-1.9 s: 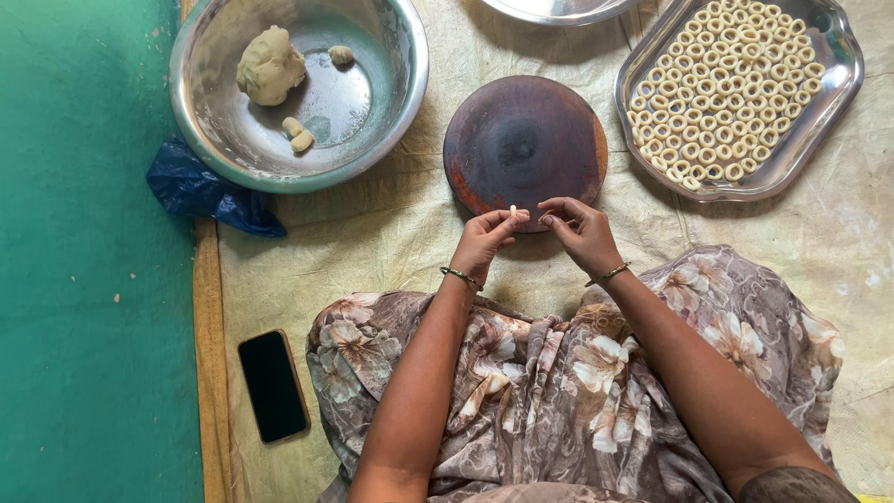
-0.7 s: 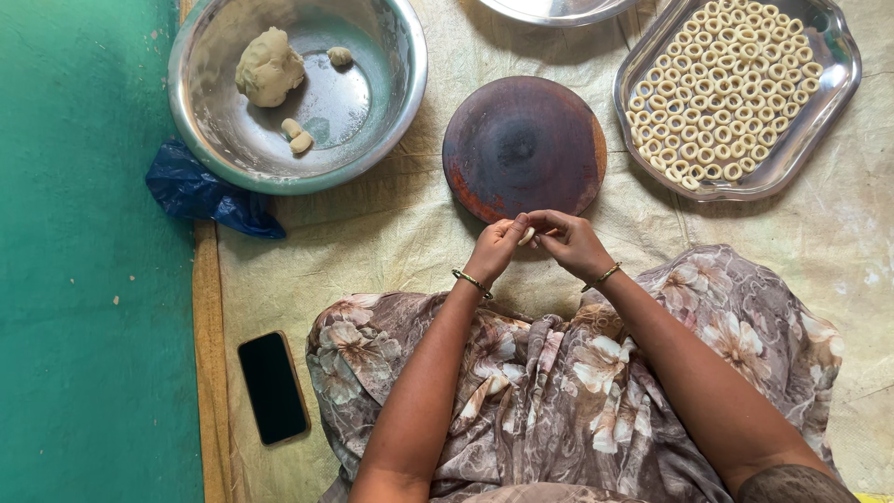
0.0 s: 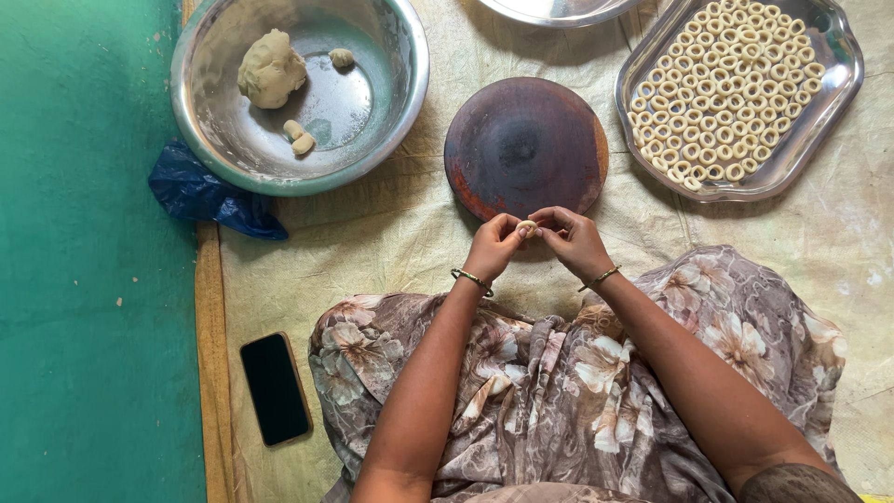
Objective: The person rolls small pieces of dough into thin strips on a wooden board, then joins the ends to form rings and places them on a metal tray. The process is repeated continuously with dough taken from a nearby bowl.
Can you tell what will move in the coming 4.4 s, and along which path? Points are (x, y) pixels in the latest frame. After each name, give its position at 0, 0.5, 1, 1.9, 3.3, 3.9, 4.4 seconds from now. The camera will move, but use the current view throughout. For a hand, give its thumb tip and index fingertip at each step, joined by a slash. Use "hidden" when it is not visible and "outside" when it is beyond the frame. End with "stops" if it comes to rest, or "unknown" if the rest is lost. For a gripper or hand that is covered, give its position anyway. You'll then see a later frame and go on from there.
small dough ring: (527, 228) (516, 219) (517, 215) (533, 213) (729, 170) hidden hidden
left hand: (528, 228)/(526, 228) (512, 214)/(520, 220) (517, 218)/(525, 220) (525, 214)/(545, 222) (550, 231)/(537, 201) stops

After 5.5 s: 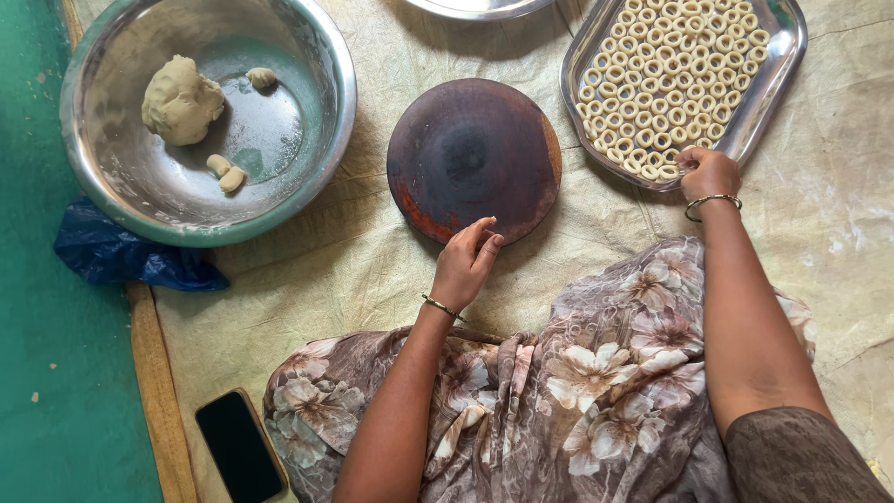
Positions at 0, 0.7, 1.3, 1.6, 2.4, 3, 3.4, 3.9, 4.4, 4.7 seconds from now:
steel tray of dough rings: (682, 77) (682, 77) (679, 80) (682, 80) (685, 84) (693, 90) (701, 103) (712, 100) (703, 95) (703, 95)
left hand: (502, 236)/(493, 221) (501, 236)/(491, 218) (491, 230)/(480, 213) (490, 230)/(481, 214) (489, 229)/(472, 204) (489, 230)/(477, 209) (486, 228)/(475, 209) (490, 225)/(483, 213) (488, 222)/(482, 211) (483, 216)/(477, 206)
right hand: (685, 169)/(678, 162) (684, 184)/(673, 177) (703, 191)/(695, 180) (705, 182)/(701, 174) (641, 190)/(659, 183) (634, 193)/(656, 188) (614, 146)/(612, 139) (590, 137)/(597, 136) stops

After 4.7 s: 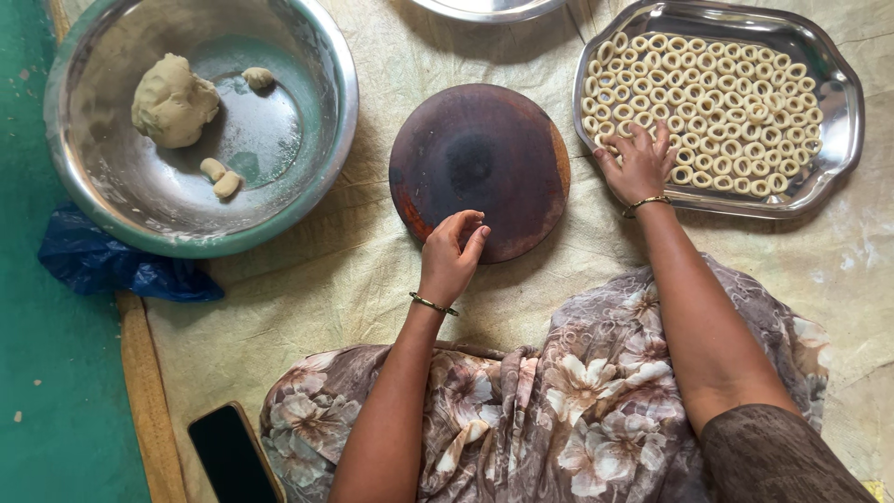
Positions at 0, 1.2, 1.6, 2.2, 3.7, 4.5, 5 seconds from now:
small oblong dough piece: (212, 169) (212, 169) (212, 169) (212, 169) hidden hidden (509, 263)
round wooden board: (479, 175) (479, 175) (479, 175) (479, 175) (479, 175) (490, 198) (503, 243)
left hand: (486, 228)/(481, 217) (478, 214)/(475, 205) (396, 187)/(399, 190) (290, 200)/(249, 199) (404, 197)/(399, 188) (407, 201)/(403, 194) (435, 237)/(412, 233)
right hand: (595, 154)/(606, 146) (610, 147)/(613, 139) (501, 176)/(498, 163) (261, 108)/(250, 91) (435, 192)/(456, 148) (438, 190)/(461, 131) (456, 319)/(472, 256)

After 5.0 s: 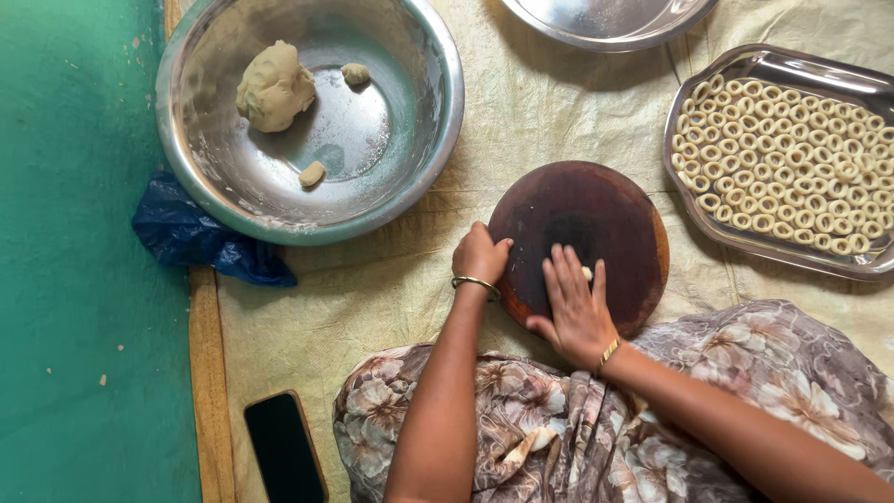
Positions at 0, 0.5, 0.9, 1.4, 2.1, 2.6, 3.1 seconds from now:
small oblong dough piece: (581, 272) (554, 240) (546, 231) (551, 259) (556, 245) (560, 236) (554, 161)
round wooden board: (578, 251) (543, 221) (549, 208) (550, 203) (558, 199) stops
left hand: (508, 240)/(484, 235) (464, 209)/(460, 206) (479, 205)/(460, 188) (499, 213)/(465, 183) (501, 236)/(469, 177) (498, 234)/(465, 177) (498, 228)/(468, 172)
right hand: (527, 319)/(551, 259) (504, 279)/(529, 224) (539, 231)/(560, 184) (510, 296)/(529, 241) (521, 180)/(547, 130) (523, 256)/(540, 206) (522, 113)/(544, 71)

